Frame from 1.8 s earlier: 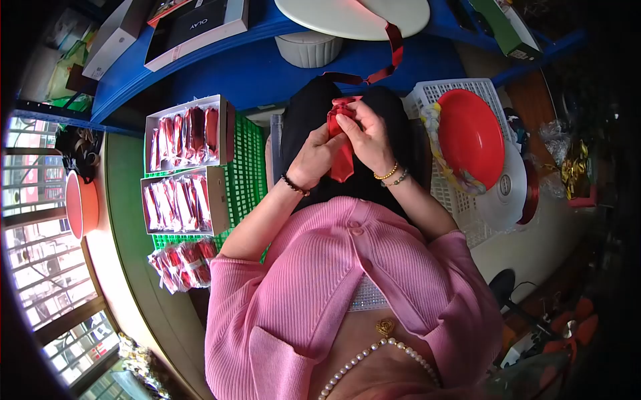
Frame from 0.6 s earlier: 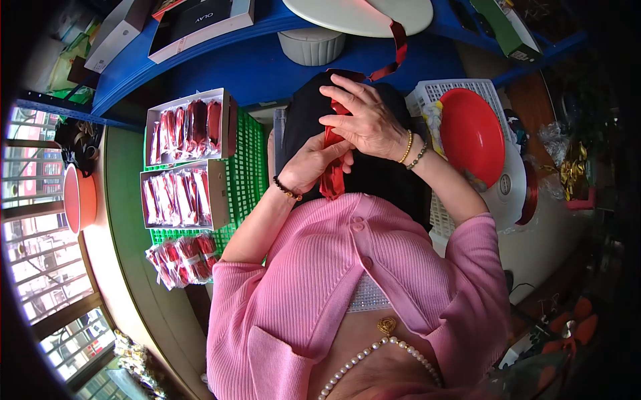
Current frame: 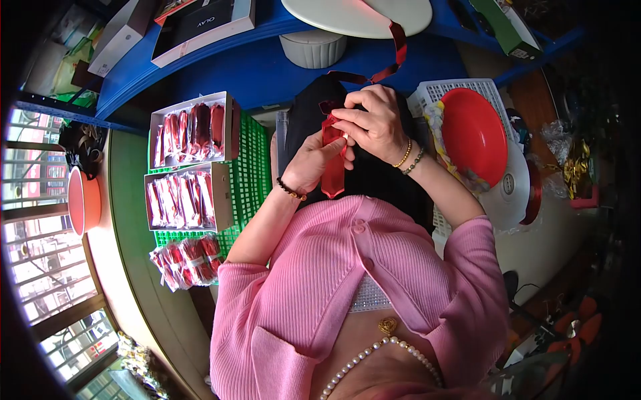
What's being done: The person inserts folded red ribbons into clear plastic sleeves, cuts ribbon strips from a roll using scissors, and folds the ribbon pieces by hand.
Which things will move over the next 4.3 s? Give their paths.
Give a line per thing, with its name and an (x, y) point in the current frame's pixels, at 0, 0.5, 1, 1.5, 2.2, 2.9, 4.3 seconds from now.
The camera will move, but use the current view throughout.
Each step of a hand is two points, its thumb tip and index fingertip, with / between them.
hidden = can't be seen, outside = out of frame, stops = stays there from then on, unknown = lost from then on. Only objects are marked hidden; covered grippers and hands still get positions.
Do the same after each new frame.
folded red ribbon: (333, 150) (326, 134) (331, 140) (340, 103) (332, 151) (342, 133) (342, 160)
left hand: (342, 139)/(350, 139) (331, 127)/(332, 112) (341, 132)/(346, 128) (336, 115)/(329, 100) (344, 152)/(361, 145) (352, 122)/(361, 134) (355, 139)/(363, 142)
right hand: (342, 125)/(340, 112) (340, 133)/(338, 128) (337, 121)/(337, 113) (323, 103)/(338, 92) (339, 128)/(343, 122) (351, 114)/(361, 86) (351, 137)/(336, 122)

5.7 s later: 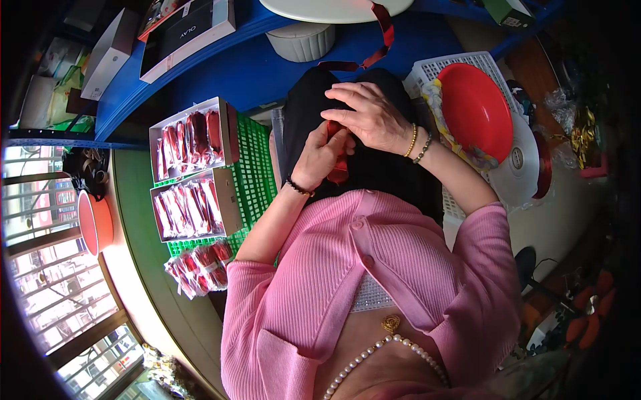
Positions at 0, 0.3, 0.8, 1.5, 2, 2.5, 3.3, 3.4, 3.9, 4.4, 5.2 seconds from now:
folded red ribbon: (338, 150) (341, 160) (337, 159) (334, 152) (324, 135) (311, 115) (302, 120) (304, 123) (309, 123) (316, 118) (323, 119)
left hand: (344, 128)/(349, 133) (342, 132)/(348, 131) (348, 137)/(355, 138) (342, 131)/(351, 138) (327, 119)/(335, 118) (302, 92)/(312, 91) (285, 102)/(290, 97) (289, 106)/(294, 100) (293, 106)/(298, 101) (300, 103)/(310, 98) (315, 104)/(323, 92)
right hand: (345, 123)/(331, 113) (339, 128)/(335, 115) (335, 133)/(326, 117) (336, 127)/(326, 117) (339, 115)/(336, 87) (325, 136)/(322, 137) (328, 148)/(326, 143) (328, 147)/(328, 144) (334, 145)/(336, 147) (327, 140)/(328, 126) (337, 132)/(333, 135)

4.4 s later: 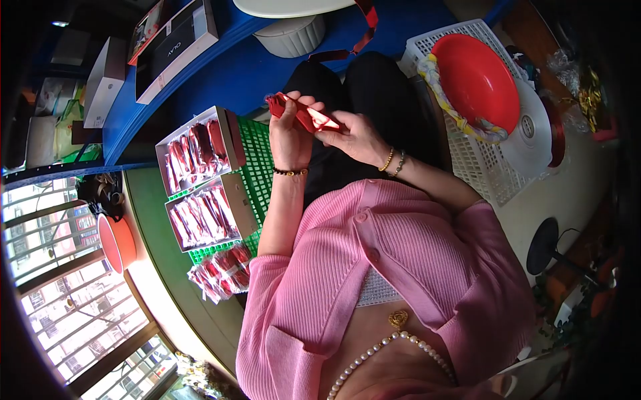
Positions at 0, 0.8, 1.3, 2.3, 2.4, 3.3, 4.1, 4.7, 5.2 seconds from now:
folded red ribbon: (304, 114) (311, 114) (310, 121) (307, 90) (308, 94) (317, 90) (314, 43) (302, 68) (316, 75)
clear plastic sleeve: hidden hidden hidden hidden hidden (184, 34) (292, 53) (316, 91) (277, 84)
left hand: (286, 101)/(296, 95) (299, 100)/(306, 87) (283, 95)/(291, 86) (192, 32)/(193, 31) (185, 29)/(183, 32) (184, 41)/(182, 44) (299, 75)/(301, 74) (310, 95)/(314, 94) (259, 79)/(265, 84)
right hand: (318, 134)/(320, 119) (328, 124)/(325, 128) (321, 130)/(324, 122) (316, 102)/(320, 100) (315, 104)/(319, 106) (323, 97)/(324, 99) (321, 52)/(320, 52) (313, 77)/(314, 76) (332, 85)/(332, 77)

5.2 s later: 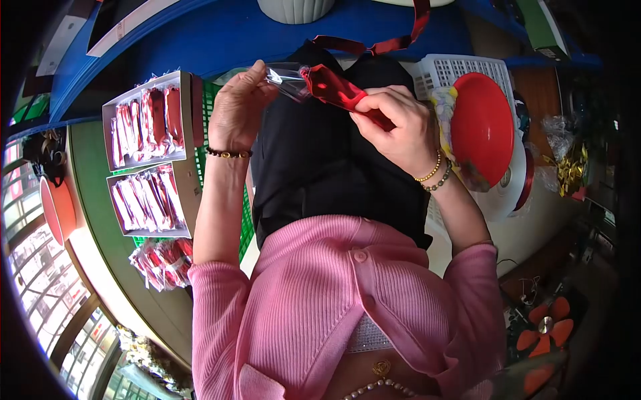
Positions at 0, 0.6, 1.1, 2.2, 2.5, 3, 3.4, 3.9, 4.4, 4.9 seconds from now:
folded red ribbon: (344, 94) (337, 98) (347, 103) (335, 125) (338, 124) (337, 127) (337, 132) (341, 134) (336, 129) (336, 114)
clear plastic sleeve: (277, 80) (291, 74) (288, 74) (282, 96) (281, 89) (284, 96) (292, 95) (283, 107) (291, 102) (297, 80)
left hand: (254, 65)/(260, 75) (278, 81)/(284, 85) (263, 76)/(275, 80) (265, 83)/(271, 91) (262, 82)/(272, 91) (270, 88)/(275, 97) (283, 105)/(286, 108) (282, 104)/(285, 109) (298, 107)/(301, 108) (317, 91)/(322, 87)
right hand: (360, 115)/(367, 108) (352, 118)/(360, 113) (364, 126)/(373, 122) (354, 146)/(362, 140) (355, 145)/(364, 140) (355, 148)/(364, 143) (355, 150)/(364, 146) (357, 152)/(364, 147) (349, 147)/(359, 142) (345, 134)/(354, 129)

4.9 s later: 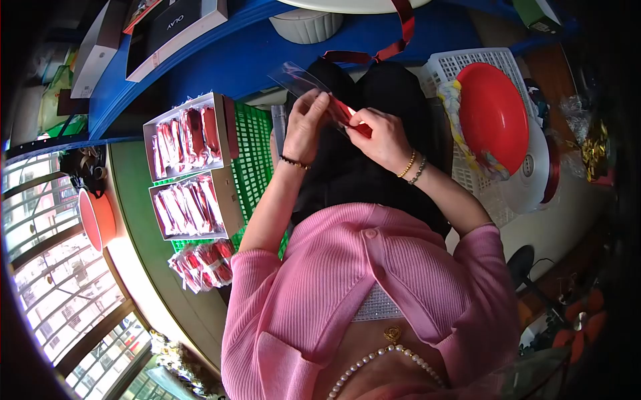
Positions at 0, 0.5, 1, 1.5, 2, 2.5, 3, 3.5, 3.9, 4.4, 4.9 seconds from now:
folded red ribbon: (342, 113) (329, 117) (317, 106) (312, 100) (309, 99) (308, 102) (317, 92) (318, 99) (320, 99) (325, 99) (323, 106)
clear plastic sleeve: (306, 90) (297, 94) (308, 98) (308, 96) (309, 99) (311, 106) (317, 92) (318, 99) (320, 99) (327, 101) (323, 108)
left hand: (323, 96)/(328, 94) (303, 76)/(311, 79) (305, 81)/(321, 86) (305, 86)/(323, 89) (303, 88)/(324, 87) (290, 80)/(312, 79) (319, 116)/(323, 115) (318, 120)/(322, 122) (323, 122)/(327, 123) (317, 119)/(322, 122) (312, 130)/(314, 135)
right hand: (351, 129)/(358, 124) (344, 143)/(338, 111) (343, 122)/(336, 116) (337, 118)/(331, 110) (333, 115)/(327, 104) (348, 108)/(347, 97) (333, 120)/(336, 118) (336, 146)/(337, 134) (331, 146)/(336, 139) (464, 92)/(466, 89) (479, 121)/(481, 116)

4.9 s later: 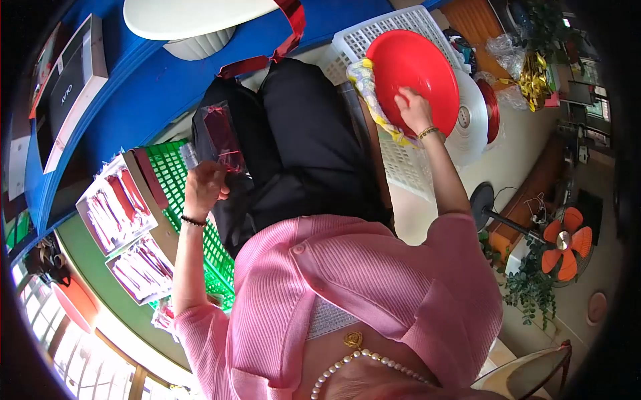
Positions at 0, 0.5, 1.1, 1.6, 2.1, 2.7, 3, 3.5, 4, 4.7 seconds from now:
folded red ribbon: (224, 138) (217, 145) (218, 148) (219, 151) (218, 150) (215, 144) (145, 169) (123, 194) (123, 194) hidden
clear plastic sleeve: (225, 140) (218, 146) (218, 148) (219, 151) (218, 150) (215, 144) (145, 169) (123, 194) (123, 194) hidden
left hand: (221, 168)/(225, 171) (221, 191)/(231, 177) (223, 200)/(230, 182) (231, 185)/(227, 184) (230, 183)/(225, 186) (226, 175)/(216, 179) (162, 200)/(157, 198) (151, 205)/(134, 200) (181, 141)/(173, 131) outside
right hand: (399, 95)/(402, 88) (383, 87)/(387, 74) (251, 174)/(243, 175) (253, 174)/(249, 172) (243, 175)/(249, 172) (243, 169)/(250, 166) (237, 158)/(234, 150) unknown

